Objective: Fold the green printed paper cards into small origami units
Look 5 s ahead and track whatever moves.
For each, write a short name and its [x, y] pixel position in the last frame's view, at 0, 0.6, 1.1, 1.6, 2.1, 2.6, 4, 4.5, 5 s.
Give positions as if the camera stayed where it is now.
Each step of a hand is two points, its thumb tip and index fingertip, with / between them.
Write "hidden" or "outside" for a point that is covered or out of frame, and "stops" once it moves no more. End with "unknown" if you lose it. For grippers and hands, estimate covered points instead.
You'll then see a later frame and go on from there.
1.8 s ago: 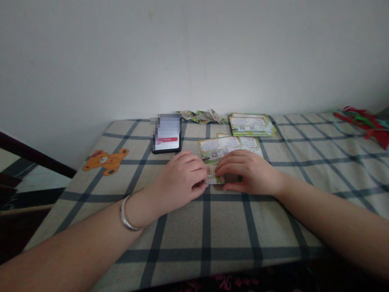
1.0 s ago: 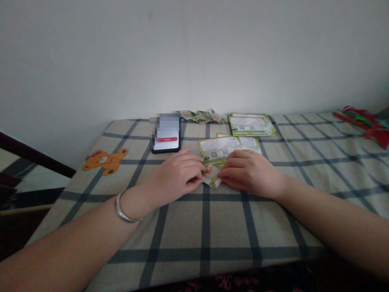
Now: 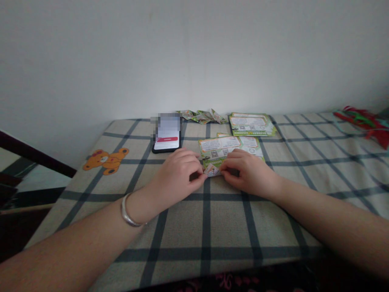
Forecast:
small folded green printed paper: [212, 170] [210, 171] [210, 171] [210, 171] [210, 170] [209, 171] [211, 178] stops
left hand: [206, 174]/[201, 177] [206, 172]/[202, 176] [206, 172]/[202, 175] [205, 173]/[201, 176] [203, 171]/[201, 172] [203, 171]/[201, 172] [210, 181]/[205, 183] [209, 181]/[207, 173] [211, 180]/[211, 176]
right hand: [225, 172]/[222, 175] [217, 170]/[222, 176] [217, 171]/[218, 173] [216, 173]/[215, 175] [219, 172]/[216, 165] [217, 173]/[216, 173] [218, 172]/[217, 173] [217, 171]/[215, 171] [217, 170]/[220, 174]

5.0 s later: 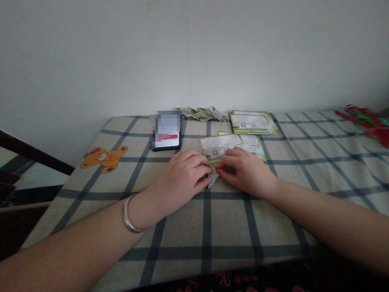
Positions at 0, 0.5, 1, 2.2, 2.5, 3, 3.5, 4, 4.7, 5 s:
left hand: [213, 178]/[212, 175] [211, 181]/[213, 176] [210, 183]/[210, 176] [202, 189]/[211, 182] [201, 188]/[213, 182] [202, 187]/[212, 181] [203, 188]/[214, 183] [203, 191]/[214, 187] stops
right hand: [219, 169]/[222, 172] [219, 169]/[221, 171] [221, 179]/[219, 179] [221, 182]/[219, 181] [225, 179]/[219, 180] [224, 177]/[222, 179] [229, 175]/[226, 177] [234, 172]/[226, 175] [234, 169]/[228, 173] [231, 169]/[228, 172]

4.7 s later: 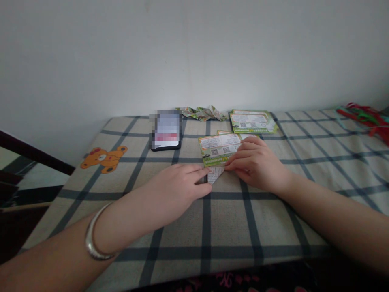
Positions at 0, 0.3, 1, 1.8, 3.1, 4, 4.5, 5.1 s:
small folded green printed paper: [215, 174] [214, 173] [216, 173] [214, 176] [218, 170] [216, 167] [216, 168] [211, 163]
left hand: [200, 190]/[210, 188] [200, 191]/[210, 188] [202, 191]/[209, 193] [212, 193]/[214, 177] [208, 168]/[216, 165] [211, 172]/[215, 158] [215, 173]/[216, 160] [213, 167]/[213, 154]
right hand: [232, 168]/[227, 172] [230, 168]/[226, 172] [232, 168]/[228, 172] [224, 175]/[222, 175] [221, 176]/[222, 171] [223, 172]/[221, 163] [225, 165]/[217, 166] [222, 176]/[215, 167]

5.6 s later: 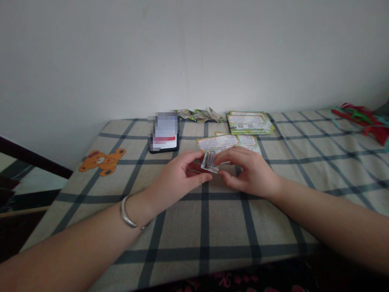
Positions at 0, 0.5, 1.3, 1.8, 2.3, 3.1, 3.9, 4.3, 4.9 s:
small folded green printed paper: [209, 163] [209, 166] [209, 170] [209, 173] [208, 171] [209, 168] [209, 167] [209, 166] [211, 169]
left hand: [211, 175]/[210, 157] [210, 174]/[208, 166] [206, 175]/[209, 174] [206, 176]/[206, 177] [210, 177]/[210, 173] [203, 166]/[204, 173] [207, 167]/[200, 180] [207, 165]/[198, 176] [206, 173]/[200, 180]
right hand: [220, 174]/[215, 167] [222, 176]/[214, 164] [214, 174]/[214, 169] [213, 177]/[212, 172] [215, 170]/[217, 171] [217, 170]/[216, 170] [213, 175]/[217, 174] [212, 172]/[219, 174] [215, 168]/[218, 171]

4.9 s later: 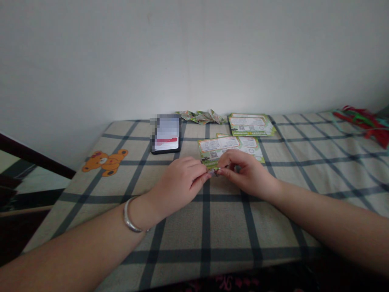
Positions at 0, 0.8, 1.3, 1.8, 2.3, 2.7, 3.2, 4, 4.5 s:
left hand: [209, 175]/[203, 182] [210, 175]/[207, 177] [210, 177]/[207, 181] [204, 173]/[205, 175] [203, 172]/[205, 172] [201, 168]/[204, 168] [198, 165]/[206, 160] [204, 173]/[213, 175] [206, 175]/[216, 175]
right hand: [218, 171]/[221, 174] [215, 177]/[215, 177] [217, 179]/[216, 182] [221, 175]/[218, 175] [221, 173]/[221, 173] [220, 171]/[220, 161] [226, 164]/[225, 157] [223, 175]/[214, 171] [220, 175]/[216, 172]

